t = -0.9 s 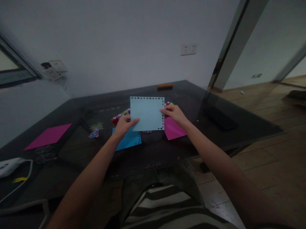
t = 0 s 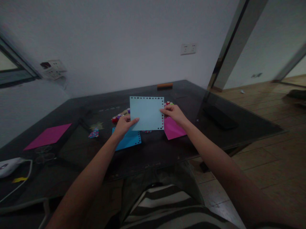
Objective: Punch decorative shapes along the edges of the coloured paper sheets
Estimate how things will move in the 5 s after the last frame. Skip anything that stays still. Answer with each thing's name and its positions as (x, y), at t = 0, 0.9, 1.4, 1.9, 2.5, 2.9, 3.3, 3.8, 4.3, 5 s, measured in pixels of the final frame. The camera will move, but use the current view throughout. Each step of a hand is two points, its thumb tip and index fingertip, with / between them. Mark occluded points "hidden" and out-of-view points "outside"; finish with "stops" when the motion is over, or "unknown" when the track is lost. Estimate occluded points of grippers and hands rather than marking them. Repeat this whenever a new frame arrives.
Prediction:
left hand: (139, 119)/(139, 119) (139, 119)/(139, 120) (140, 120)/(140, 119) (139, 119)/(139, 119) (137, 118)/(138, 118) (137, 117)/(137, 118) (138, 118)/(139, 118) (139, 118)/(140, 119) (135, 116)/(137, 119) (124, 113)/(126, 115)
right hand: (160, 110)/(164, 114) (159, 113)/(163, 116) (159, 117)/(163, 118) (159, 117)/(164, 118) (160, 107)/(160, 117) (158, 114)/(161, 118) stops

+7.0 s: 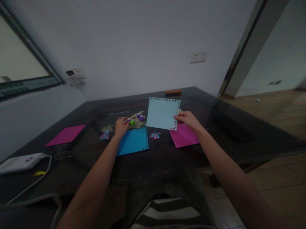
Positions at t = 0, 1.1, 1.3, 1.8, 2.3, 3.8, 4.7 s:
light blue paper sheet: (163, 114) (162, 114) (162, 114) (166, 102) (158, 101) (158, 102) (155, 104)
purple craft punch: (142, 118) (141, 121) (142, 121) (159, 126) (152, 124) stops
left hand: (128, 122)/(128, 119) (142, 123)/(140, 121) (141, 123)/(140, 121) (162, 131)/(163, 126) (152, 124)/(154, 122) (155, 125)/(153, 123) (155, 125)/(155, 125)
right hand: (173, 117)/(174, 119) (172, 117)/(172, 118) (172, 117)/(173, 119) (175, 112)/(176, 113) (163, 115)/(166, 112) (162, 116)/(163, 117) (158, 120)/(160, 122)

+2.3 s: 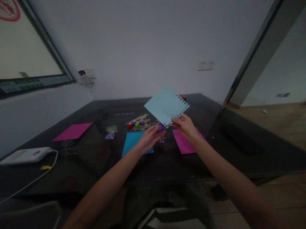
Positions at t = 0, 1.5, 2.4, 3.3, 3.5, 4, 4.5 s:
light blue paper sheet: (166, 106) (166, 107) (163, 108) (166, 112) (167, 120) (164, 125) (163, 125)
right hand: (171, 120)/(173, 117) (169, 121)/(170, 122) (165, 125)/(167, 127) (165, 124)/(167, 127) (165, 124)/(167, 128) (164, 126)/(166, 128) (163, 127)/(165, 128)

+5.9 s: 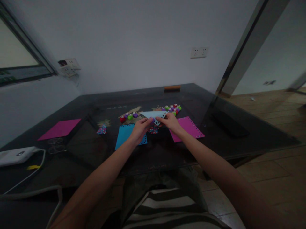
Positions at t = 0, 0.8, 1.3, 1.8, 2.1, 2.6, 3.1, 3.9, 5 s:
purple craft punch: (153, 120) (152, 120) (152, 120) (152, 121) (152, 120) (151, 120) (152, 121) (153, 121) (150, 128)
left hand: (153, 119)/(154, 120) (153, 119)/(154, 120) (154, 119)/(154, 121) (153, 119)/(153, 121) (153, 119)/(153, 122) (153, 119)/(153, 121) (154, 120)/(155, 121) (156, 122)/(156, 121) (148, 132)/(157, 124)

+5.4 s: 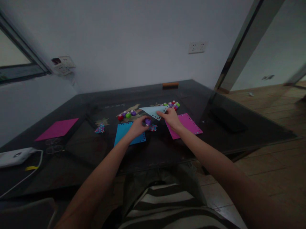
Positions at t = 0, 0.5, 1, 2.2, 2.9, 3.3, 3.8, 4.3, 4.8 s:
light blue paper sheet: (154, 111) (144, 114) (145, 114) (182, 121) (182, 124) (182, 125) stops
purple craft punch: (148, 122) hidden hidden (146, 117) (150, 120) (152, 121) (154, 121) (156, 121) (174, 111)
right hand: (156, 112)/(157, 112) (154, 122)/(152, 119) (154, 117)/(154, 118) (191, 122)/(191, 111) (190, 123)/(190, 115) (190, 118)/(190, 114) (157, 124)/(154, 118) (160, 122)/(159, 117) (188, 117)/(187, 118)

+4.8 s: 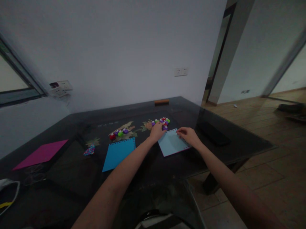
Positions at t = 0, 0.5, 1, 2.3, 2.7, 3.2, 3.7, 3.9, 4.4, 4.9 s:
left hand: (165, 130)/(165, 127) (163, 128)/(162, 124) (163, 128)/(161, 125) (171, 124)/(170, 117) (166, 119)/(165, 115) (166, 122)/(164, 118) (132, 130)/(136, 127) (118, 140)/(122, 138) (120, 154)/(121, 141) (120, 154)/(120, 140)
right hand: (177, 133)/(177, 134) (176, 134)/(175, 134) (176, 134)/(175, 135) (174, 133)/(172, 134) (175, 133)/(174, 134) (175, 133)/(174, 134) (174, 133)/(173, 134) (163, 132)/(162, 133) (128, 149)/(131, 139) (129, 148)/(132, 138)

